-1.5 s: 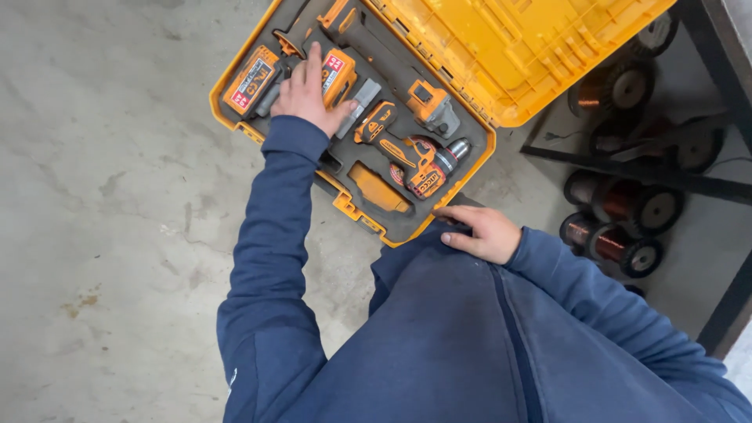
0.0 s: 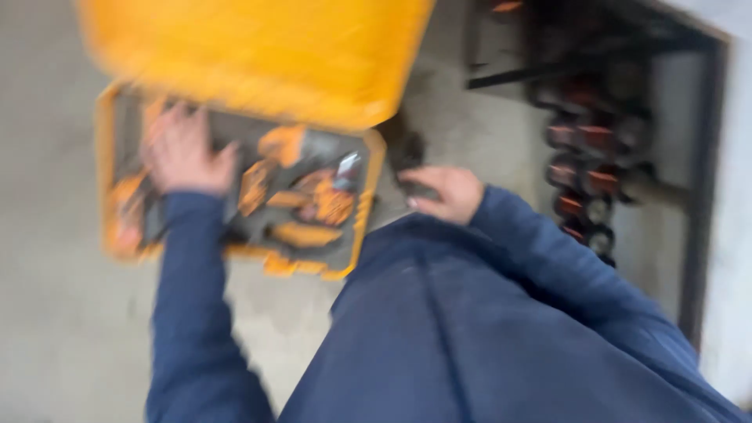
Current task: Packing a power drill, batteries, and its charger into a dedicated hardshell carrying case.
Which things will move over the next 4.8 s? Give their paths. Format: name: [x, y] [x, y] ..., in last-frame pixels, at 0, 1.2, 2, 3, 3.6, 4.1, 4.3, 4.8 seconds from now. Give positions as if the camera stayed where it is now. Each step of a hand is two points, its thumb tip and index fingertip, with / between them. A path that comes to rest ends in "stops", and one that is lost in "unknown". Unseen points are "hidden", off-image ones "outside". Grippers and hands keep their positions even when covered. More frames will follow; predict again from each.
orange battery charger: hidden [715, 10] [387, 255] [364, 278] [339, 285] [301, 254] stops
black charger power cord: hidden hidden [397, 233] [365, 254] [359, 248] [303, 248] stops
left hand: [233, 149]/[196, 114] [469, 240]/[452, 222] [390, 276]/[348, 236] [375, 308]/[334, 269] [317, 307]/[317, 252] [263, 272]/[251, 251] [275, 268]/[264, 255] [291, 256]/[281, 241]
right hand: [414, 204]/[403, 176] [679, 68]/outside [416, 244]/[397, 213] [399, 274]/[394, 251] [378, 274]/[358, 248] [313, 273]/[317, 239] stops

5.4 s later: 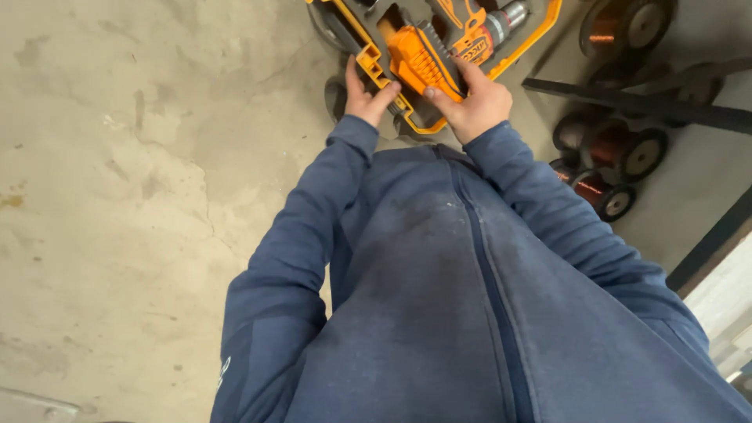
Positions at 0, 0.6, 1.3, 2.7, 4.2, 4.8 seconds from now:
orange battery charger: [422, 61] [421, 65] [421, 61] [511, 137] [412, 68] [455, 82]
black charger power cord: [434, 56] [438, 59] [435, 58] [526, 126] [545, 148] [588, 97]
left hand: [392, 86]/[355, 57] [400, 80]/[358, 53] [400, 83]/[355, 50] [498, 106]/[499, 90] outside/[385, 10] [455, 42]/[445, 2]
right hand: [428, 93]/[453, 59] [432, 95]/[458, 58] [429, 93]/[455, 55] [524, 161]/[523, 125] [579, 231]/[568, 242] [617, 190]/[592, 209]

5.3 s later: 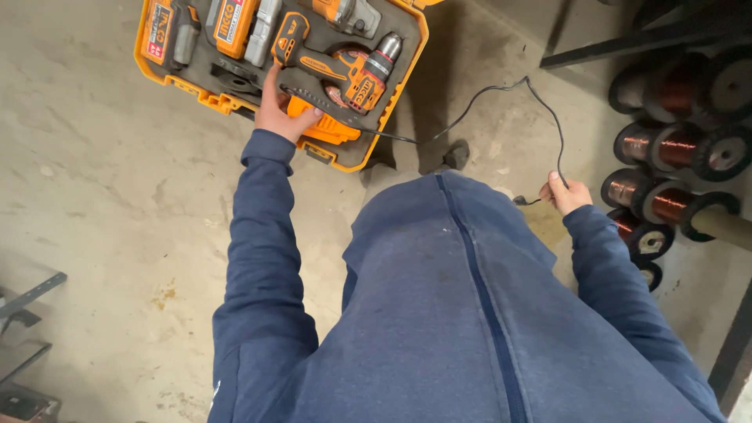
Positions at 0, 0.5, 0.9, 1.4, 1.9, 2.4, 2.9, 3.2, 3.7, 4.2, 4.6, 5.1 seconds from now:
orange battery charger: [323, 119] [330, 124] [326, 121] [340, 126] [336, 123] [336, 125] [328, 120] stops
black charger power cord: [517, 83] [503, 80] [496, 82] [488, 90] [491, 112] [490, 116] [497, 72] [568, 177] [637, 133] [634, 129] [612, 153] [590, 188]
left hand: [319, 111]/[277, 63] [322, 115]/[283, 82] [346, 137]/[283, 87] [350, 144]/[335, 80] [351, 140]/[348, 110] [351, 145]/[351, 90] [494, 169]/[531, 139] [561, 179]/[545, 166] [613, 144]/[611, 135] [595, 184]/[595, 174] [577, 195]/[574, 173] [551, 190]/[556, 176]
right hand: [552, 171]/[542, 193] [537, 168]/[528, 186] [532, 172]/[524, 185] [524, 176]/[517, 188] [527, 190]/[518, 201] [522, 195]/[515, 207] [523, 166]/[530, 167] [575, 191]/[582, 189] [625, 197]/[602, 197] [672, 147]/[647, 154] [682, 143]/[657, 121] [703, 132]/[662, 171]

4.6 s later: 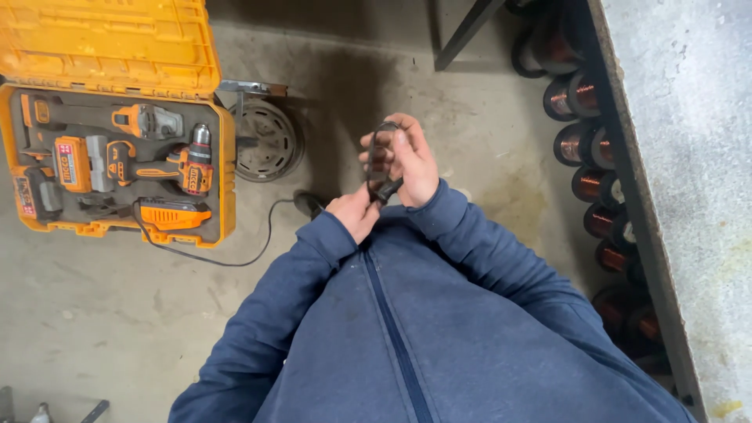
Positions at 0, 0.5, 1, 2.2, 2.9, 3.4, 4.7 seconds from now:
black charger power cord: [375, 159] [371, 195] [354, 186] [244, 196] [232, 223] [182, 203] [180, 215]
left hand: [379, 203]/[375, 183] [349, 208]/[346, 195] [346, 201]/[346, 194] [239, 236]/[190, 204] [209, 199]/[233, 204] [160, 191]/[185, 166] [173, 226]/[158, 216]
right hand: [399, 134]/[386, 120] [427, 113]/[423, 157] [340, 187]/[338, 182] [235, 158]/[234, 161] [209, 219]/[226, 219] [178, 207]/[158, 190] [163, 202]/[170, 191]

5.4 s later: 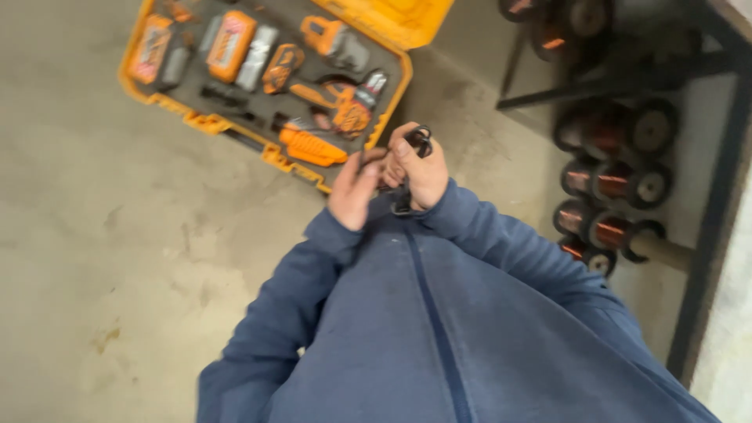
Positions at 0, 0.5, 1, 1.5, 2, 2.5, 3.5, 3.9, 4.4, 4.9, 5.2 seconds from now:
black charger power cord: [411, 162] [345, 159] [285, 123] [247, 84] [256, 103] [250, 94] [261, 127] [255, 141] [258, 136] [253, 144] [260, 152]
left hand: [366, 168]/[378, 159] [357, 176]/[321, 137] [293, 163]/[241, 125] [281, 145]/[269, 127] [281, 142]/[260, 134] [272, 129]/[236, 106] [269, 141]/[242, 123] [261, 143]/[247, 138] [252, 151]/[248, 137] [261, 150]/[257, 139] [263, 148]/[253, 132]
right hand: [405, 140]/[397, 144] [337, 126]/[323, 126] [263, 128]/[269, 115] [220, 71]/[235, 76] [232, 70]/[244, 88] [238, 34]/[238, 61] [260, 88]/[260, 107] [263, 115]/[253, 130] [248, 110]/[256, 99] [244, 99]/[252, 81] [249, 94]/[241, 87]

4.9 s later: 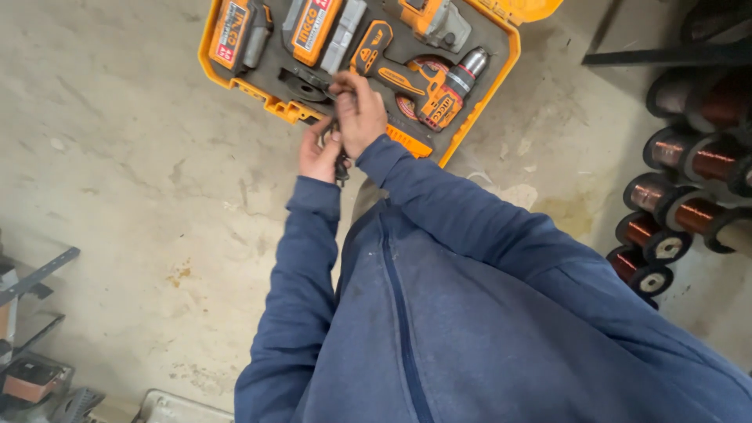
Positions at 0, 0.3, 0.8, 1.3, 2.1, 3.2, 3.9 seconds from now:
black charger power cord: [336, 135] [343, 144] [338, 144] [364, 110] [363, 118] [371, 83] [362, 96]
left hand: [340, 136]/[335, 122] [343, 135]/[332, 116] [343, 136]/[334, 113] [339, 120]/[339, 100] [355, 117]/[348, 109] [366, 100]/[350, 99] [354, 95]/[346, 100]
right hand: [335, 94]/[343, 70] [341, 88]/[330, 76] [321, 123]/[318, 77] [399, 129]/[396, 109] [363, 109]/[358, 98] [392, 79]/[378, 71] [358, 89]/[353, 87]

